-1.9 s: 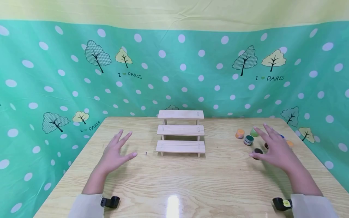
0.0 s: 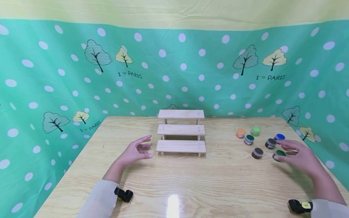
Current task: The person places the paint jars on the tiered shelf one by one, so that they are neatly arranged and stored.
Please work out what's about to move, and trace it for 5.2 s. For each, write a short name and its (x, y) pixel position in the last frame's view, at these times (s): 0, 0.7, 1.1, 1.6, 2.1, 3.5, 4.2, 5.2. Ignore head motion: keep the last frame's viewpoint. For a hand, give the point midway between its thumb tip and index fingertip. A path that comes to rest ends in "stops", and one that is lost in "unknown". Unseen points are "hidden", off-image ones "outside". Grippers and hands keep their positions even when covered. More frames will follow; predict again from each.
green paint jar: (279, 156) (279, 156) (279, 156) (278, 156) (276, 151) (250, 140) (234, 134) (219, 125)
left hand: (149, 146) (154, 148) (156, 147) stops
right hand: (276, 150) (278, 154) (277, 155) (277, 154) (275, 151) (251, 139) (234, 133) (217, 125)

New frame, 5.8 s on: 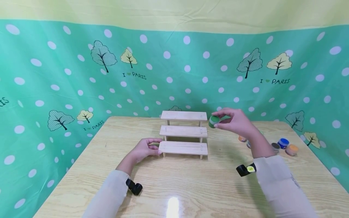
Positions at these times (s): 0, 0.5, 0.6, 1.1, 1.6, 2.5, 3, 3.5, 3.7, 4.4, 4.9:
green paint jar: (214, 122) (207, 118) (205, 117) (198, 116) (190, 115) (175, 112) (171, 113) stops
right hand: (212, 121) (205, 117) (203, 116) (196, 116) (186, 114) (172, 111) (168, 111) (167, 110) (169, 110) (175, 114) (184, 120)

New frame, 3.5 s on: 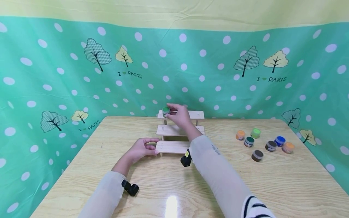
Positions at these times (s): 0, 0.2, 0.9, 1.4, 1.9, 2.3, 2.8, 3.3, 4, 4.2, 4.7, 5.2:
right hand: (164, 110) (166, 110) (172, 114) (180, 120) (192, 126) (207, 131) (226, 134) (238, 138) (250, 146) (252, 150) (254, 155) (254, 156)

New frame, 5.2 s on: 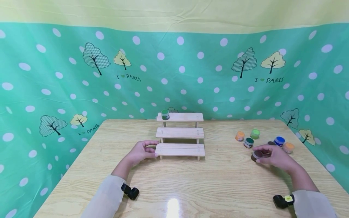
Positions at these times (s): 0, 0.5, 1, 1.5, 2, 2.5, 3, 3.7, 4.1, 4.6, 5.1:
brown paint jar: (257, 156) (253, 150) (244, 144) (232, 141) (218, 137) (207, 131) (198, 125) (189, 120) (185, 117) (183, 115) (182, 115)
right hand: (254, 157) (250, 150) (242, 145) (229, 141) (215, 137) (204, 131) (195, 125) (185, 120) (181, 116) (179, 115) (178, 114)

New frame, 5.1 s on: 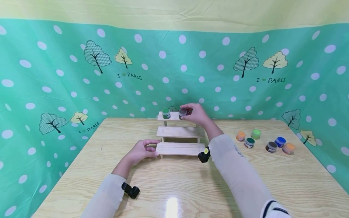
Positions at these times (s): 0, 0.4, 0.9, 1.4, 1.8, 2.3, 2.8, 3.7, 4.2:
right hand: (179, 113) (179, 112) (182, 113) (190, 114) (197, 118) (207, 122) (218, 125) (239, 131) (244, 135)

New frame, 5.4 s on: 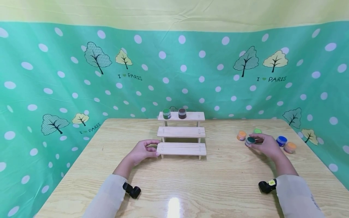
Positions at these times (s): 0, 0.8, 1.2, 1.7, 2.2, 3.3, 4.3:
dark teal paint jar: (250, 142) (250, 140) (249, 139) (246, 136) (242, 133) (223, 124) (215, 119)
right hand: (248, 141) (248, 139) (248, 138) (245, 135) (241, 132) (221, 123) (213, 118)

